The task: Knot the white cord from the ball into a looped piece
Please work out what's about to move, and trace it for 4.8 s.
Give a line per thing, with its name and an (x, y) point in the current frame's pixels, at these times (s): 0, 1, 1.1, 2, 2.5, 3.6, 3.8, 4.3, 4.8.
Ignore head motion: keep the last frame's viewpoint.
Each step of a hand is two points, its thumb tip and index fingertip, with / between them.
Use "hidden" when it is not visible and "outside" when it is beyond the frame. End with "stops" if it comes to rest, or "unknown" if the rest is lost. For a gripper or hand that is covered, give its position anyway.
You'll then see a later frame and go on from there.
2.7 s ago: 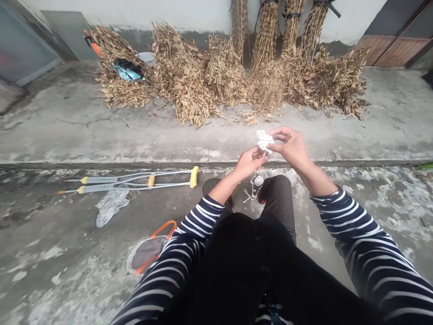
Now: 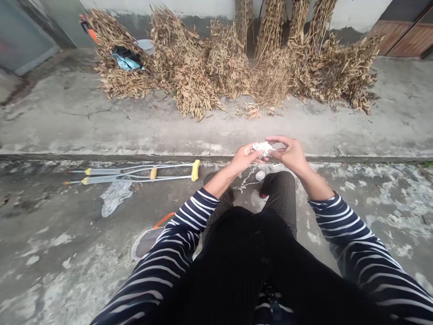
white looped cord bundle: (262, 148) (278, 142) (279, 143) (280, 145) (281, 140) (282, 147) (285, 151) (272, 171) (271, 163)
left hand: (269, 151)/(267, 147) (269, 156)/(267, 158) (270, 156)/(269, 159) (270, 166)/(271, 162) (267, 164)/(265, 169) (260, 167)/(258, 168) (260, 163)/(258, 165) (257, 141)/(254, 143) (258, 149)/(254, 151)
right hand: (268, 153)/(265, 140) (277, 146)/(276, 143) (279, 147)/(278, 143) (278, 150)/(278, 143) (281, 146)/(279, 137) (284, 152)/(281, 142) (286, 157)/(281, 144) (280, 175)/(269, 156) (276, 172)/(270, 152)

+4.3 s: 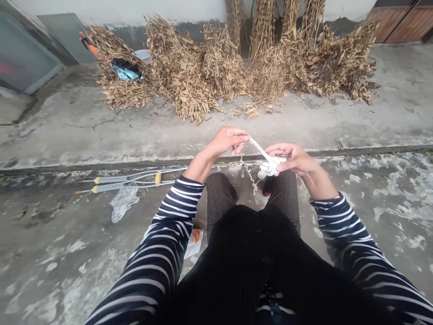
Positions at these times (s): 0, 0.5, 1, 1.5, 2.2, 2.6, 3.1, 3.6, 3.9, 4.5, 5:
white looped cord bundle: (270, 167) (268, 160) (268, 157) (269, 145) (265, 135) (268, 131) (271, 132) (270, 136) (269, 134) (277, 116) (287, 98)
left hand: (253, 139)/(250, 142) (255, 147)/(252, 149) (265, 177)/(260, 185) (266, 170)/(262, 175) (262, 165)/(263, 169) (261, 156)/(261, 157) (255, 150)/(257, 153) (256, 155)/(260, 152) (259, 159)/(261, 159) (263, 131)/(266, 131) (266, 140)/(266, 143)
right hand: (277, 170)/(266, 153) (273, 168)/(266, 148) (266, 163)/(268, 153) (268, 152)/(274, 139) (263, 144)/(271, 132) (264, 137)/(275, 128) (269, 140)/(276, 131) (268, 141)/(276, 135) (266, 139)/(273, 136) (272, 123)/(285, 114) (282, 106)/(295, 99)

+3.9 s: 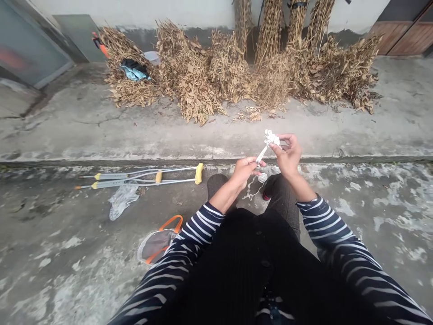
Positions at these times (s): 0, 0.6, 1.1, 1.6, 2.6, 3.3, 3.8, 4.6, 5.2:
white looped cord bundle: (272, 139) (281, 122) (291, 105) (278, 129) (267, 151) (267, 146) (273, 141) (282, 125) (266, 150)
left hand: (261, 162)/(263, 163) (266, 135)/(270, 136) (269, 144)/(269, 147) (261, 157)/(264, 157) (266, 152)/(263, 162) (269, 149)/(269, 157) (265, 160)/(265, 163) (262, 141)/(266, 147) (256, 149)/(256, 157)
right hand: (270, 144)/(276, 140) (277, 129)/(290, 120) (287, 113)/(300, 107) (279, 132)/(276, 131) (269, 163)/(264, 166) (266, 151)/(274, 144) (269, 146)/(280, 138) (275, 131)/(286, 118) (268, 155)/(263, 150)

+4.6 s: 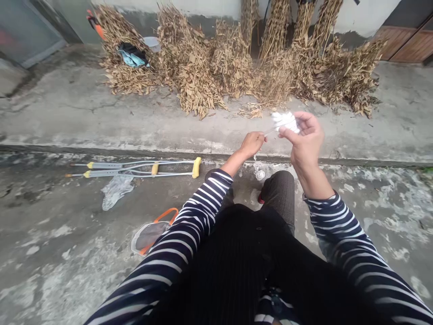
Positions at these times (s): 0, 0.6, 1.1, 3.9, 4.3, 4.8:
white looped cord bundle: (285, 123) (267, 147) (264, 161) (363, 81) (297, 113) (295, 128)
left hand: (263, 138)/(267, 144) (257, 145)/(257, 153) (262, 149)/(254, 152) unknown
right hand: (279, 128)/(290, 115) (269, 152)/(264, 147) (267, 166)/(260, 147) (350, 110)/(362, 65) (296, 123)/(293, 103) (294, 136)/(296, 121)

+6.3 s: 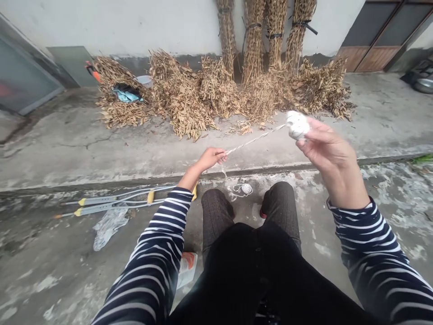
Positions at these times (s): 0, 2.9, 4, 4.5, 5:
white looped cord bundle: (297, 125) (307, 90) (267, 132) (301, 94) (268, 129)
right hand: (298, 133)/(293, 116) (306, 104)/(304, 82) (263, 136)/(270, 126) (289, 109)/(308, 87) (265, 135)/(270, 123)

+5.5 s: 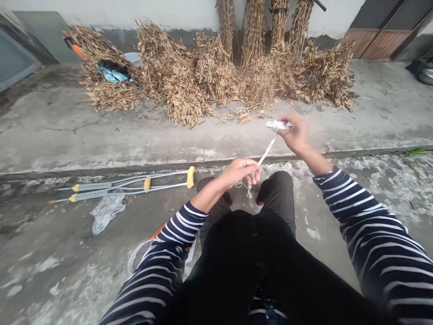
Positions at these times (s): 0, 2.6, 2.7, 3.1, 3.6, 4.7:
white looped cord bundle: (278, 125) hidden (312, 68) (281, 95) (272, 132) (263, 124)
left hand: (262, 166)/(259, 174) (247, 166)/(250, 163) (248, 154)/(251, 147) (273, 134)/(277, 144) (254, 147)/(252, 157) (260, 155)/(260, 156)

